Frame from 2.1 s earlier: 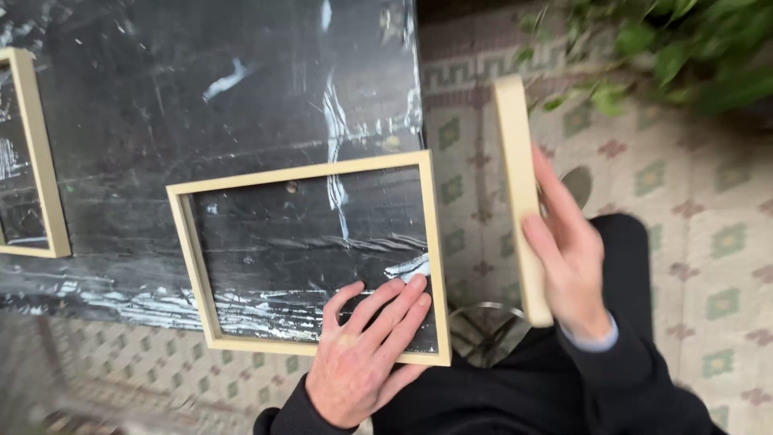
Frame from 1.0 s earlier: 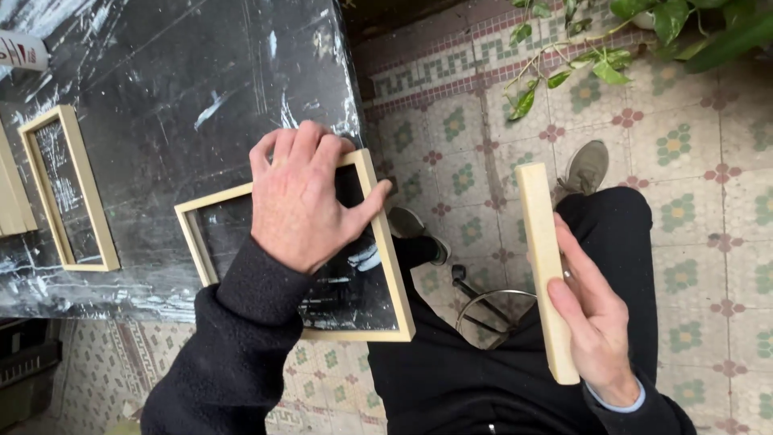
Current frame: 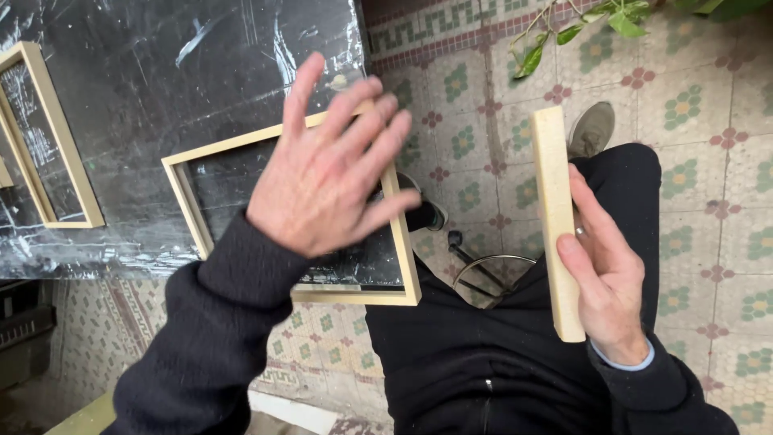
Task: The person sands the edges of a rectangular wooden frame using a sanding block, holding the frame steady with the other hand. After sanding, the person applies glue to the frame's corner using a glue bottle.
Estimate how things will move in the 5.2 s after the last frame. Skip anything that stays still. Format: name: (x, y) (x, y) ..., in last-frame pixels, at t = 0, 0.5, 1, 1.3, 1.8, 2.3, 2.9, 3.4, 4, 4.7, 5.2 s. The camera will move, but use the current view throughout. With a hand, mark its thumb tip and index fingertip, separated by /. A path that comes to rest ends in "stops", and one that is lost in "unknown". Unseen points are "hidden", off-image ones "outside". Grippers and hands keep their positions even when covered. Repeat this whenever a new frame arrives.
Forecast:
rectangular wooden frame: (294, 208) (294, 208) (293, 200) (312, 213) (344, 183) (327, 137) (309, 170) (309, 180) (310, 181) (294, 169) (311, 172)
long wooden sanding block: (558, 224) (558, 226) (557, 229) (557, 235) (548, 245) (473, 279) (482, 270) (459, 241) (459, 250) (449, 283) (447, 265)
left hand: (417, 187)/(396, 108) (401, 288)/(417, 249) (276, 167)/(258, 112) (262, 140)/(257, 128) (254, 173)/(242, 161) (238, 134)/(231, 129) (434, 295)/(427, 225) (436, 295)/(424, 223) (440, 299)/(422, 227) (430, 291)/(419, 220) (427, 287)/(422, 217)
right hand: (562, 238)/(577, 177) (562, 246)/(578, 182) (561, 247)/(577, 184) (562, 249)/(576, 185) (554, 261)/(575, 192) (475, 297)/(484, 236) (476, 287)/(496, 220) (449, 255)/(479, 180) (449, 269)/(480, 198) (450, 300)/(462, 232) (443, 262)/(458, 201)

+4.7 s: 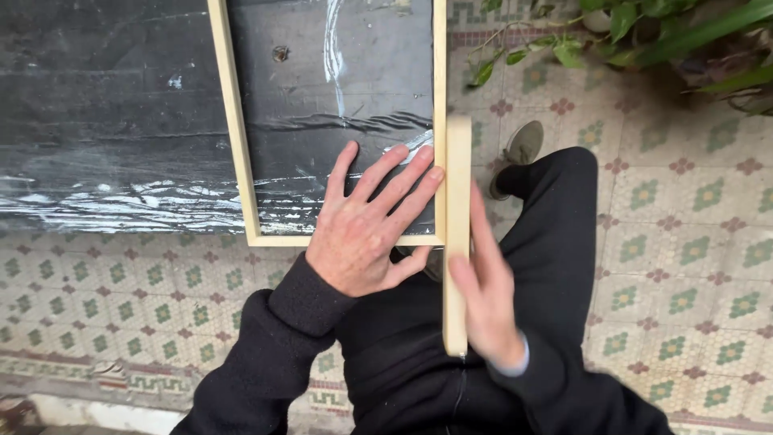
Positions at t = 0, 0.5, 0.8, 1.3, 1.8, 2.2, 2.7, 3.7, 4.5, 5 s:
rectangular wooden frame: (333, 97) (335, 99) (329, 94) (325, 99) (348, 103) (349, 111) (341, 116) (341, 108) (335, 95) (336, 97)
long wooden sanding block: (457, 236) (455, 219) (456, 176) (453, 246) (461, 206) (463, 205) (461, 161) (457, 112) (443, 126) (441, 123)
left hand: (430, 250)/(440, 169) (426, 247)/(437, 171) (424, 242)/(435, 170) (421, 240)/(429, 167) (427, 245)/(437, 170) (430, 244)/(435, 170) (436, 252)/(436, 174) (429, 248)/(438, 175) (418, 242)/(425, 171) (415, 237)/(418, 164)
right hand: (455, 253)/(474, 186) (450, 217)/(471, 158) (450, 183)/(474, 121) (446, 244)/(467, 181) (454, 210)/(476, 150) (457, 218)/(481, 158) (454, 201)/(484, 138) (450, 117)/(473, 66) (438, 164)/(458, 112) (432, 164)/(453, 113)

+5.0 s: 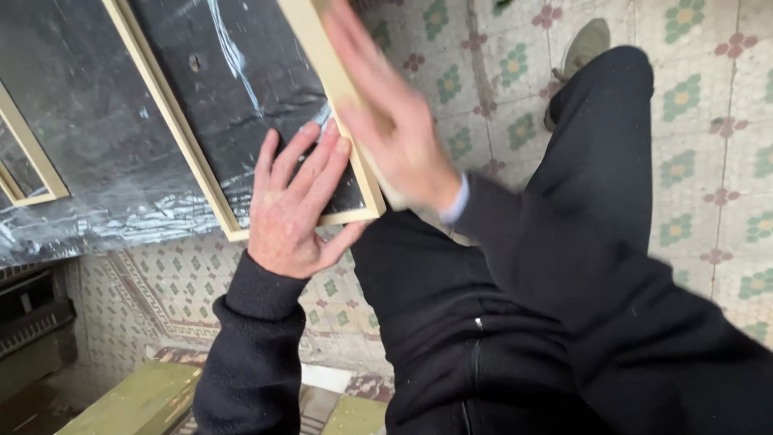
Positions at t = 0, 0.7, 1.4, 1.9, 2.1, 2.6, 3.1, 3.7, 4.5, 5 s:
rectangular wooden frame: (245, 87) (231, 82) (238, 81) (240, 82) (240, 82) (239, 89) (246, 84) (248, 84) (229, 75) (238, 88)
long wooden sanding block: (344, 85) (335, 102) (536, 178) (521, 170) (487, 183) (424, 204) (395, 156) outside outside outside
left hand: (367, 215)/(340, 138) (364, 216)/(336, 141) (366, 228)/(352, 155) (385, 242)/(401, 217) (356, 221)/(378, 175) (364, 228)/(364, 164) (370, 226)/(349, 141) (373, 232)/(339, 120) (362, 241)/(331, 130) (363, 238)/(332, 129)
right hand: (355, 133)/(350, 70) (363, 167)/(357, 105) (533, 213)/(552, 157) (524, 202)/(536, 146) (494, 202)/(498, 144) (432, 213)/(428, 152) (399, 174)/(409, 102) outside outside outside

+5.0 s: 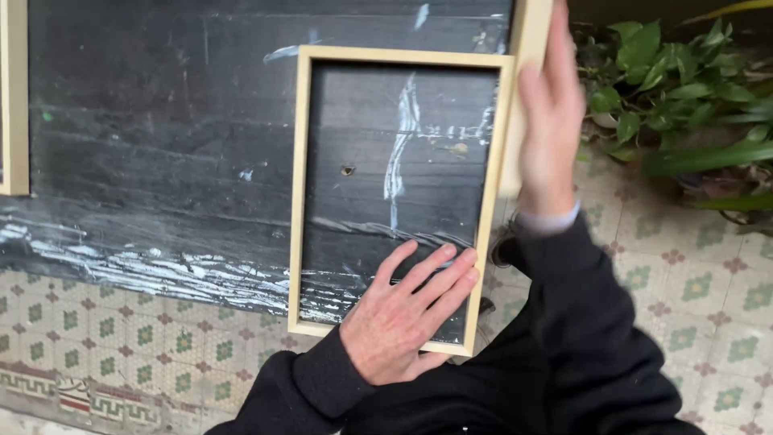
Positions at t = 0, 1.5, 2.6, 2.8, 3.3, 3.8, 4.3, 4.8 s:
long wooden sanding block: (523, 79) (504, 264) (531, 81) (510, 256) (504, 300) (495, 322) (513, 276) (516, 150)
left hand: (447, 357)/(474, 268) (452, 352)/(470, 269) (455, 355)/(485, 266) (454, 357)/(481, 263) (461, 362)/(474, 260) (465, 355)/(472, 262) (461, 351)/(471, 259) (460, 349)/(473, 263)
right hand: (521, 96)/(551, 35) (497, 262)/(519, 203) (532, 86)/(551, 28) (508, 248)/(537, 187) (498, 287)/(534, 227) (488, 343)/(502, 298) (503, 274)/(536, 217) (504, 193)/(532, 137)

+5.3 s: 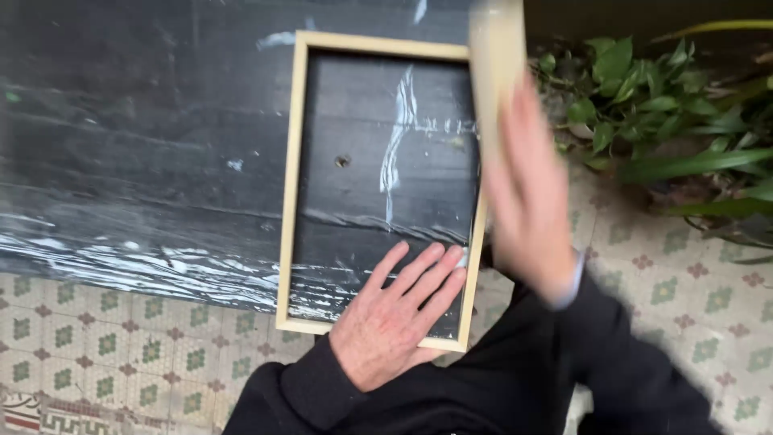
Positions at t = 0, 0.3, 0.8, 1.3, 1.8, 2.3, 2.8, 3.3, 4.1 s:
rectangular wooden frame: (386, 191) (386, 200) (384, 187) (389, 194) (388, 197) (401, 205) (408, 216) (345, 205) (335, 204)
long wooden sanding block: (499, 115) (579, 109) (510, 144) (497, 229) (482, 261) (602, 107) (591, 274) (507, 324) (485, 309)
left hand: (447, 350)/(461, 265) (448, 354)/(458, 267) (440, 355)/(463, 264) (443, 352)/(461, 265) (439, 356)/(458, 268) (430, 310)/(433, 229) (339, 97)/(333, 84) (202, 209)/(187, 200) (195, 221)/(178, 200)
right hand: (493, 166)/(505, 106) (556, 129)/(601, 66) (507, 173)/(535, 114) (489, 233)/(514, 174) (480, 286)/(492, 239) (597, 106)/(638, 45) (587, 281)/(607, 241) (510, 339)/(528, 281) (481, 331)/(507, 272)

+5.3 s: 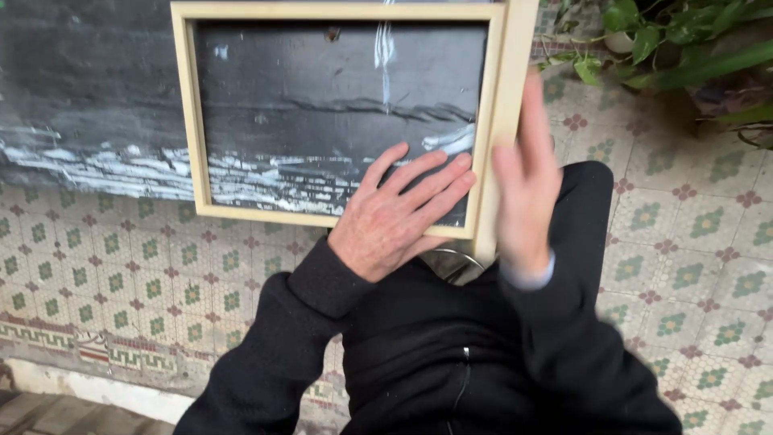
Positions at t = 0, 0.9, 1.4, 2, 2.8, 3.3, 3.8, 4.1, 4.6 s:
rectangular wooden frame: (338, 118) (361, 108) (372, 98) (365, 93) (326, 114) (315, 113) (325, 112) (317, 107) (332, 116)
long wooden sanding block: (504, 127) (497, 60) (476, 72) (491, 236) (479, 229) (480, 229) (502, 120) (483, 194) (496, 164)
left hand: (446, 243)/(471, 168) (438, 238)/(470, 169) (433, 230)/(461, 162) (429, 229)/(457, 158) (439, 235)/(460, 162) (445, 240)/(461, 161) stops
right hand: (499, 150)/(531, 92) (495, 61)/(527, 4) (482, 80)/(487, 33) (485, 234)/(507, 173) (475, 227)/(500, 165) (476, 226)/(507, 168) (492, 144)/(524, 83) (485, 185)/(517, 123) (493, 145)/(525, 87)

